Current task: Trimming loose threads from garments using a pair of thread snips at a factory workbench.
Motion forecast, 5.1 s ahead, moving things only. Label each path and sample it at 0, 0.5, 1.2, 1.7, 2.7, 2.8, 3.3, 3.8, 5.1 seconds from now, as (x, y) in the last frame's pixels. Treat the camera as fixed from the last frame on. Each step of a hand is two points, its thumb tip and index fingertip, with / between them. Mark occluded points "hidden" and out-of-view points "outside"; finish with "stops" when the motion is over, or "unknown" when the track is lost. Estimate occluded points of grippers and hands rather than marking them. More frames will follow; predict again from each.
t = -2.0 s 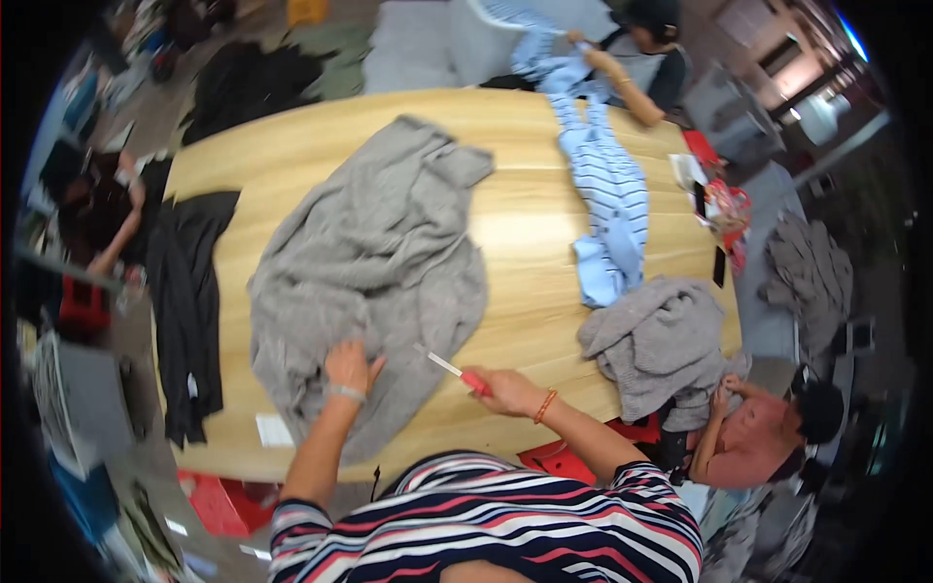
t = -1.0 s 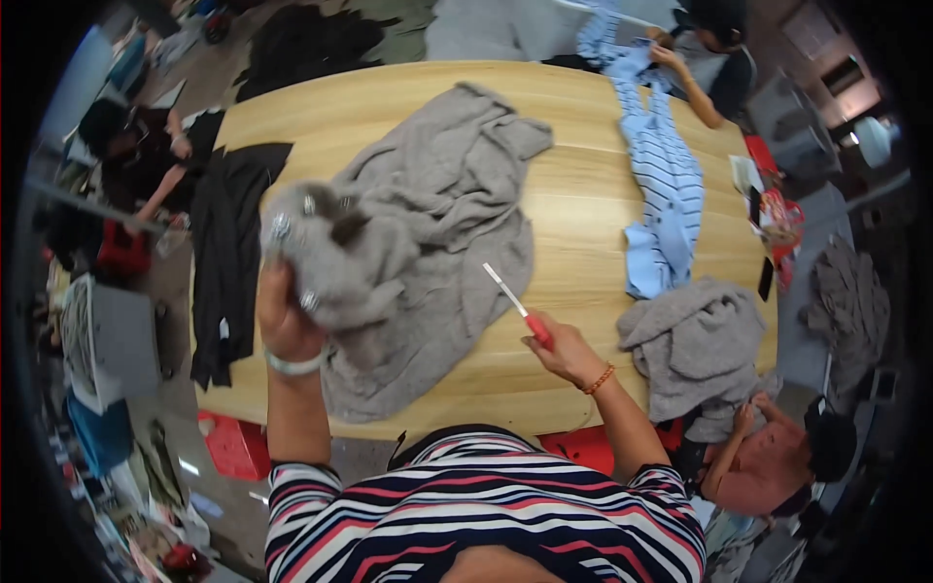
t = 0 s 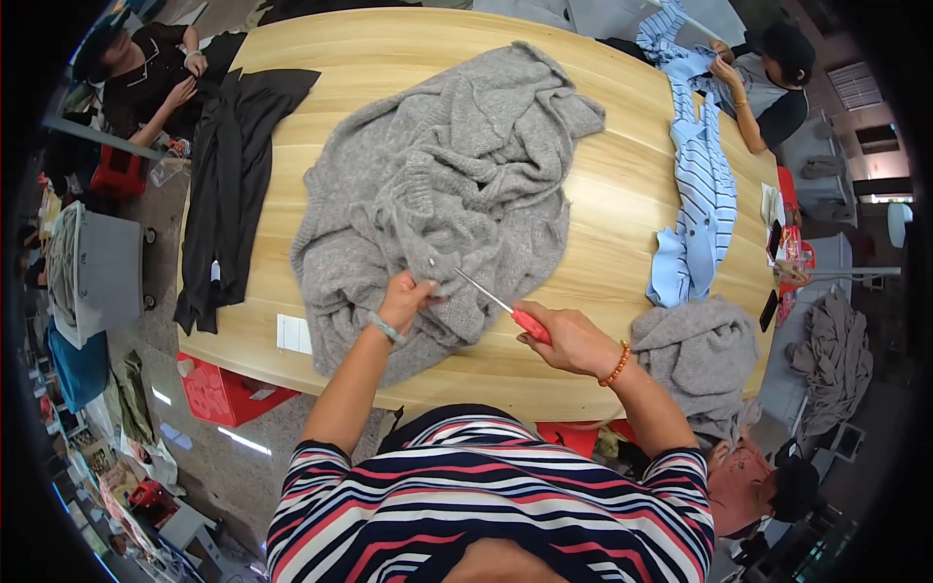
red-handled air blow gun: (528, 324) (506, 329) (535, 330) (559, 347) (528, 365) (511, 366) (501, 365) (513, 356) (494, 390)
gray knit sweater: (455, 197) (457, 203) (491, 192) (484, 188) (475, 231) (466, 238) (456, 234) (472, 222) (459, 259)
left hand: (430, 277)/(436, 268) (415, 236)/(417, 236) (372, 268)/(357, 241) (457, 199)/(451, 181) (439, 261)/(437, 248) (450, 272)/(450, 263) (449, 286)/(450, 281) (475, 227)/(466, 213) (378, 286)/(369, 267)
right hand: (524, 340)/(521, 309) (506, 346)/(501, 313) (530, 345)/(526, 316) (551, 360)/(555, 334) (520, 377)/(525, 345) (507, 381)/(513, 349) (496, 378)/(506, 348) (510, 367)/(520, 347) (493, 406)/(494, 378)

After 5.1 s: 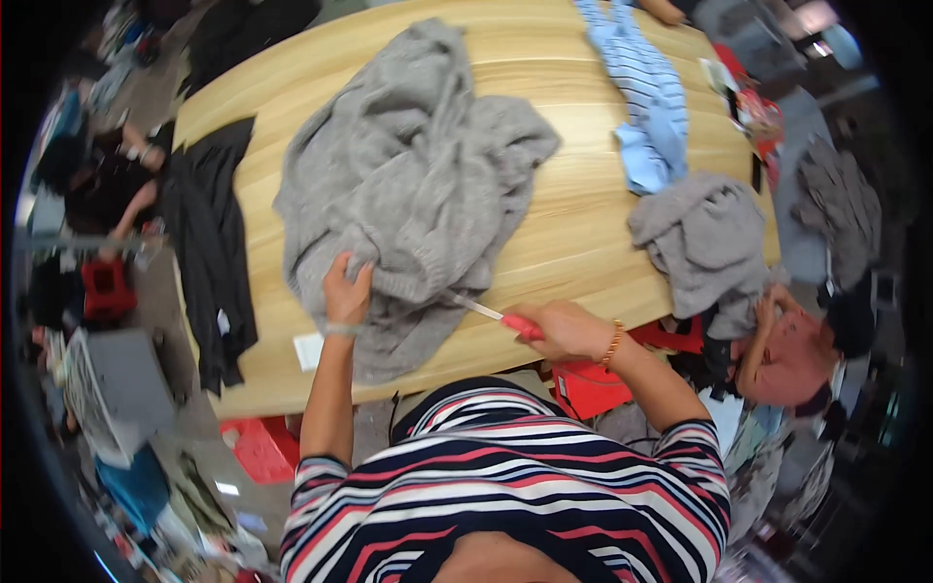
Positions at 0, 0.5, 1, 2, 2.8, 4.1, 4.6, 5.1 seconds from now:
red-handled air blow gun: (518, 324) hidden hidden (482, 238) (532, 216) (510, 195) (502, 220) (461, 201)
gray knit sweater: (430, 197) (520, 270) (748, 236) (701, 216) stops
gray knit sweater: (306, 197) (306, 197) (306, 197) (399, 223) (395, 152) (407, 153) (393, 154) (369, 149)
left hand: (372, 267)/(358, 254) (507, 474)/(503, 472) (691, 314)/(709, 293) (356, 349)/(337, 344) (393, 200)/(379, 171) (382, 228)/(370, 201) (433, 228)/(417, 198) (440, 240)/(429, 218)
right hand: (523, 339)/(513, 313) (541, 280)/(543, 250) (786, 229)/(791, 233) (490, 256)/(488, 221) (531, 225)/(532, 192) (506, 208)/(498, 189) (500, 231)/(492, 208) (459, 217)/(448, 197)

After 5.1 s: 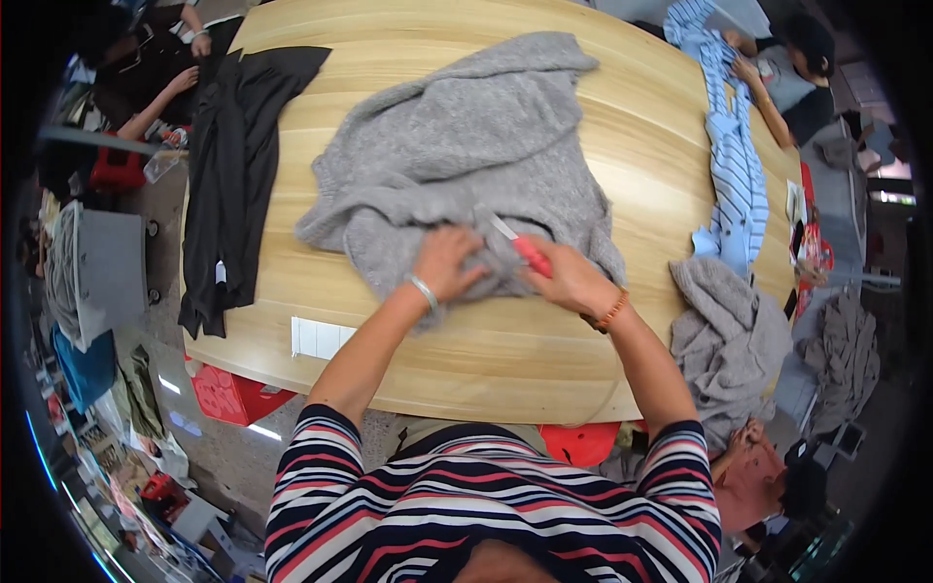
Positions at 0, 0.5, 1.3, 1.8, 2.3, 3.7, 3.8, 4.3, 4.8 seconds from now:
red-handled air blow gun: (529, 254) (500, 165) (667, 240) (594, 358) (569, 372) hidden hidden (749, 379) (756, 252)
gray knit sweater: (466, 178) (488, 234) (553, 284) (552, 277) (533, 273) (663, 430) (703, 434) (753, 345) (753, 345)
left hand: (484, 275)/(481, 245) (358, 221)/(339, 200) (464, 349)/(477, 325) (547, 283)/(548, 271) (518, 285)/(517, 280) (602, 488)/(643, 490) (662, 474)/(692, 478) (633, 380)/(668, 365) (524, 348)/(536, 321)
right hand: (521, 272)/(516, 242) (498, 181)/(500, 158) (649, 244)/(661, 225) (588, 372)/(595, 342) (567, 388)/(570, 358) (611, 477)/(635, 428) (669, 480)/(712, 424) (762, 365)/(754, 355) (758, 236)/(756, 238)

